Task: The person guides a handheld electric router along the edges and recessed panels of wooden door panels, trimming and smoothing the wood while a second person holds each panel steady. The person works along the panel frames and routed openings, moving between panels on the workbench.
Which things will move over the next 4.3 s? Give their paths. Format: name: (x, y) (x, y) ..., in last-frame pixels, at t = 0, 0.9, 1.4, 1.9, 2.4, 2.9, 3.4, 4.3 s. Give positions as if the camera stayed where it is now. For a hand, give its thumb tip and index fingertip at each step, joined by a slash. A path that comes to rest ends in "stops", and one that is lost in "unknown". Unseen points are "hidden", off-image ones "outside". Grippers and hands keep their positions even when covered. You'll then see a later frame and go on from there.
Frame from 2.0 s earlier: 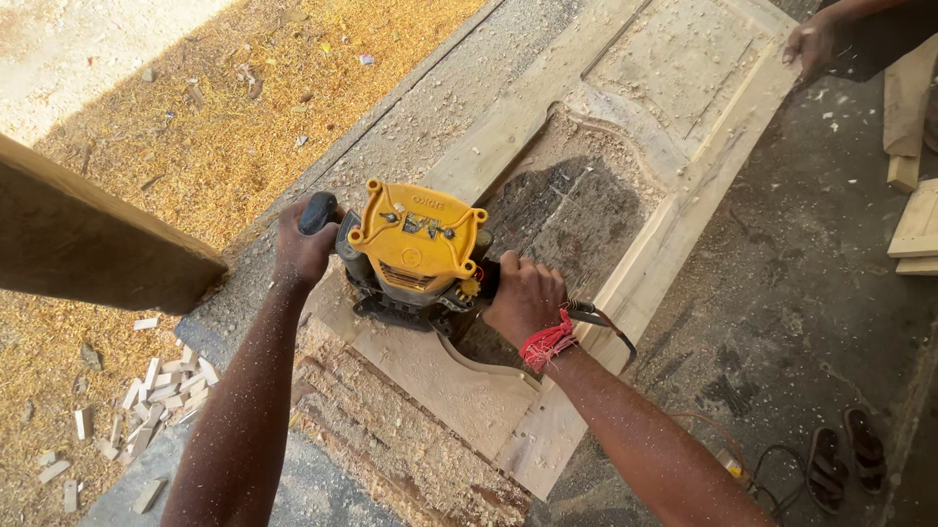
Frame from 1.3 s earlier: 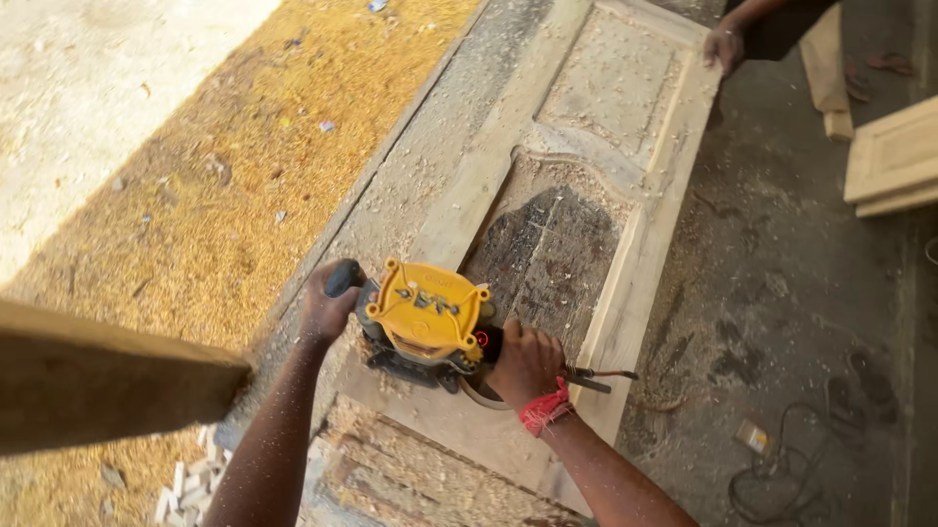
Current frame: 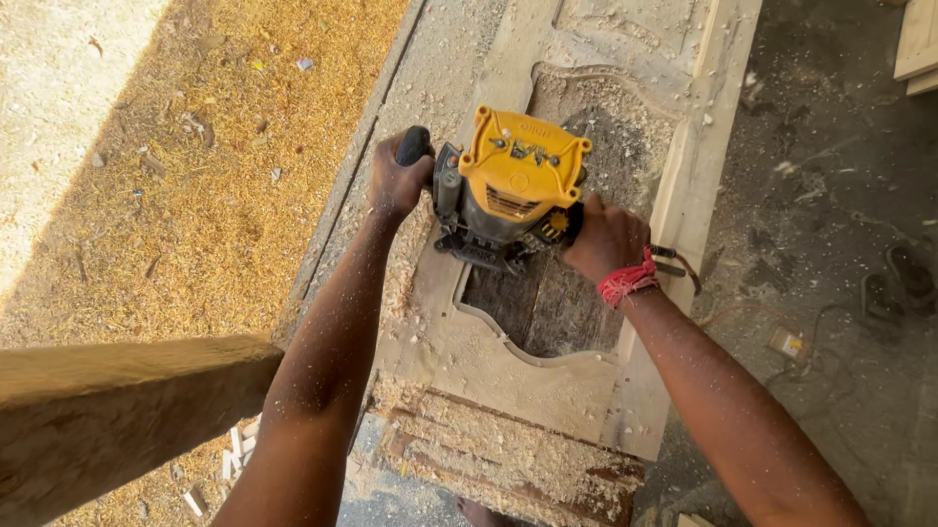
yellow and black electric router: (507, 190) (529, 123) (538, 93) (543, 65) (550, 43) (556, 16) (560, 58) outside
left hand: (428, 162)/(429, 158) (452, 94)/(452, 94) (463, 61)/(462, 63) (473, 34)/(472, 39) (481, 8)/(479, 16) outside (500, 13)/(498, 25) outside
right hand: (566, 232)/(588, 219) (586, 169)/(607, 150) (598, 134)/(617, 117) (602, 109)/(624, 92) (608, 89)/(629, 72) (611, 68)/(633, 43) (614, 94)/(635, 60) outside

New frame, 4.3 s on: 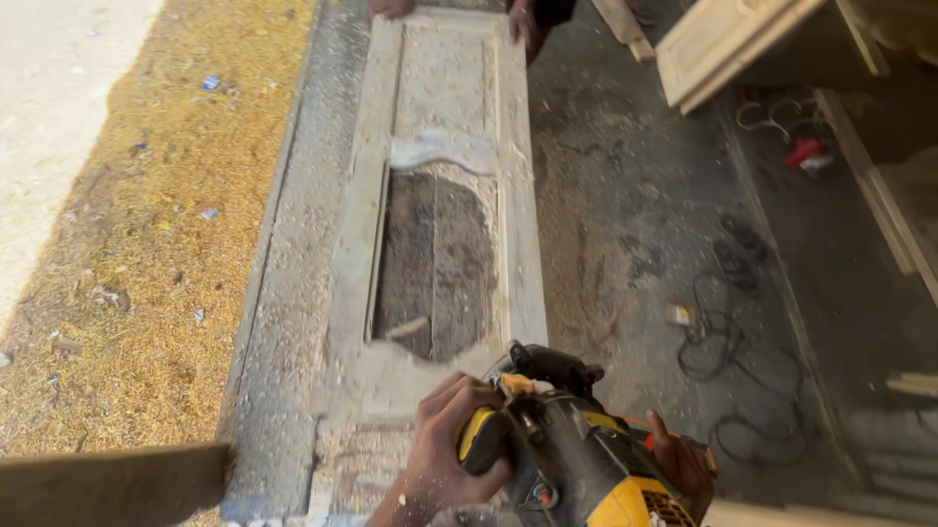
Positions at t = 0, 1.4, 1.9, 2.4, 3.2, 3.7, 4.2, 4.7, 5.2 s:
yellow and black electric router: (586, 454) outside outside outside outside outside outside outside outside
left hand: (499, 452)/(495, 406) outside outside outside outside outside outside outside outside
right hand: (654, 440)/(662, 408) outside outside outside outside outside outside outside outside

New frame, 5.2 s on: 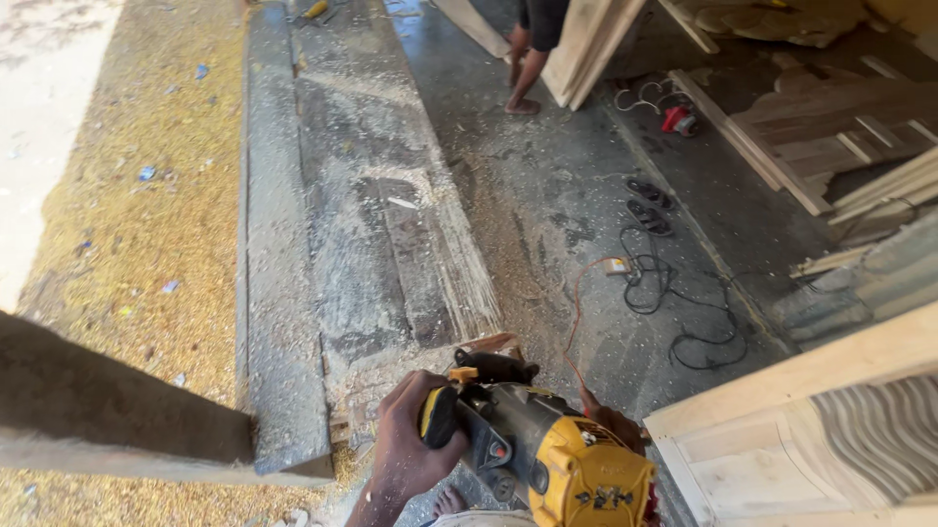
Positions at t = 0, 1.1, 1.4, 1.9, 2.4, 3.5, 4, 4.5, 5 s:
yellow and black electric router: (539, 444) (540, 438) (541, 441) (543, 443) (547, 437) (532, 413) (539, 421) (571, 405) (660, 365)
left hand: (455, 429)/(448, 392) (451, 422)/(444, 389) (452, 421)/(443, 385) (453, 422)/(446, 385) (453, 419)/(449, 383) (463, 408)/(443, 377) (450, 418)/(442, 382) (490, 398)/(479, 368) (603, 365)/(581, 334)
right hand: (585, 431)/(597, 393) (581, 426)/(586, 390) (573, 433)/(579, 394) (574, 433)/(579, 393) (570, 426)/(577, 385) (566, 417)/(577, 375) (574, 415)/(586, 371) (592, 399)/(604, 354) (664, 360)/(670, 316)

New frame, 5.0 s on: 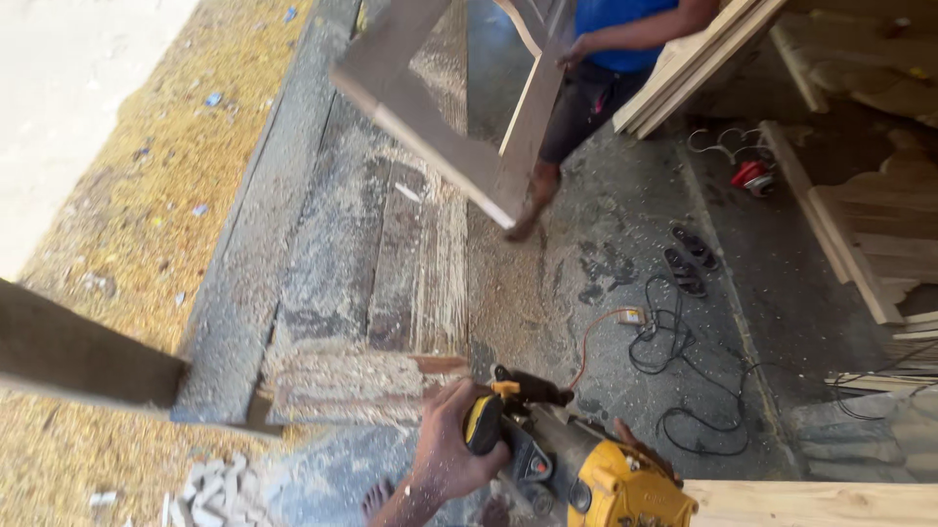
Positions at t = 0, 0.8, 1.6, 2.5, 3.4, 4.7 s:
yellow and black electric router: (575, 458) (549, 340) (428, 160) (356, 138) (351, 141) (354, 131)
left hand: (498, 442)/(488, 399) (473, 328)/(464, 303) (372, 165)/(359, 166) (312, 135)/(304, 140) (306, 139)/(304, 141) (303, 138)/(301, 140)
right hand: (595, 450)/(617, 404) (563, 348)/(575, 302) (470, 168)/(469, 150) (389, 143)/(390, 128) (392, 146)/(397, 135) (396, 140)/(396, 126)

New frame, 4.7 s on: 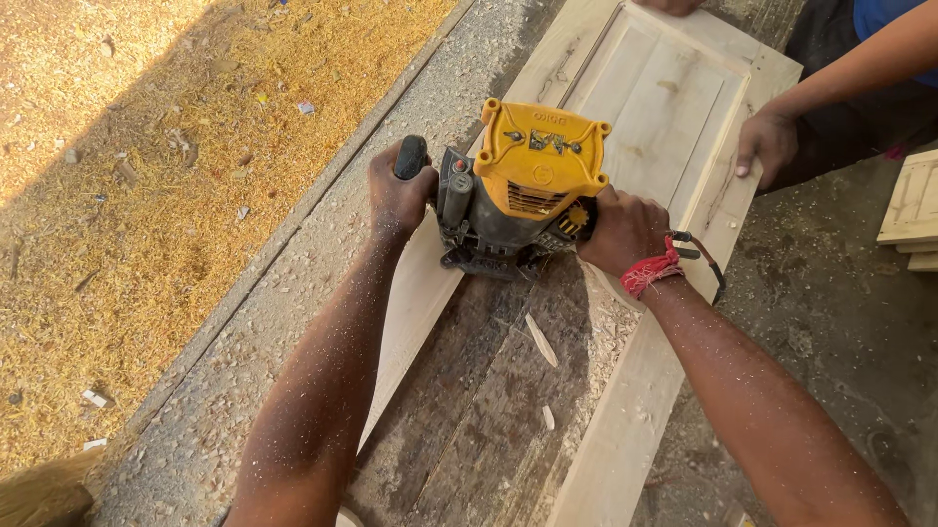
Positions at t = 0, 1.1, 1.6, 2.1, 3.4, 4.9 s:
yellow and black electric router: (520, 190) (505, 193) (535, 199) (568, 204) (622, 237) (664, 287)
left hand: (428, 173)/(423, 173) (427, 168)/(427, 169) (457, 176)/(455, 175) (485, 175)/(484, 177) (541, 206)/(536, 207) (585, 253)/(579, 249)
right hand: (584, 230)/(599, 206) (571, 235)/(597, 219) (597, 240)/(627, 233) (631, 248)/(654, 238) (682, 286)/(703, 272) (711, 335)/(746, 320)

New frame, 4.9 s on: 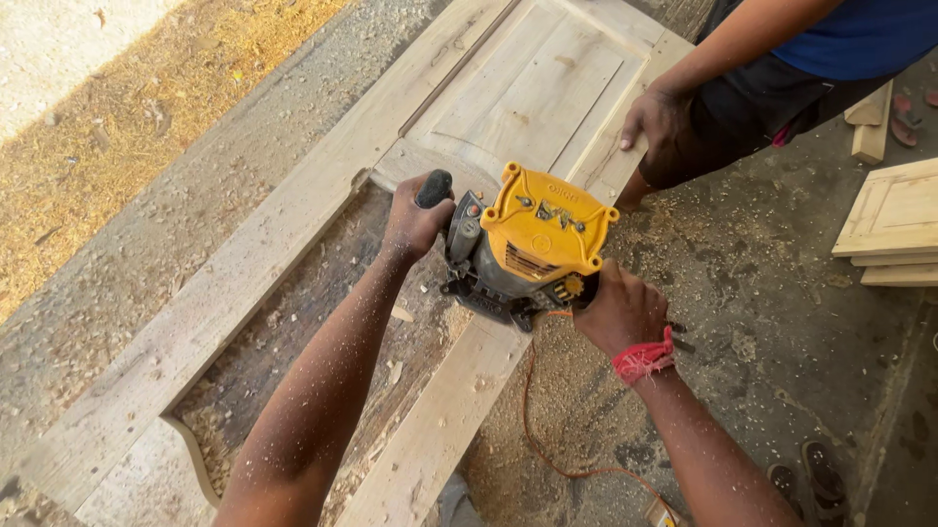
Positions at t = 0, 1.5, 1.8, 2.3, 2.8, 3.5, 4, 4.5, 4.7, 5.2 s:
yellow and black electric router: (525, 246) (482, 305) (471, 320) (452, 347) (436, 374) (418, 404) (404, 431) (383, 464) (373, 486) (346, 526)
left hand: (448, 207)/(446, 204) (400, 274)/(401, 265) (388, 289)/(389, 280) (367, 315)/(369, 306) (346, 345)/(348, 335) (324, 374)/(325, 360) (304, 405)/(306, 390) (287, 429)/(287, 412) (275, 451)/(274, 435) (242, 497)/(241, 481)
right hand: (571, 297)/(604, 285) (548, 348)/(568, 334) (532, 362)/(559, 350) (520, 386)/(543, 376) (509, 408)/(528, 402) (479, 444)/(507, 434) (463, 469)/(493, 458) (457, 492)/(475, 482) (446, 511)/(464, 507) outside

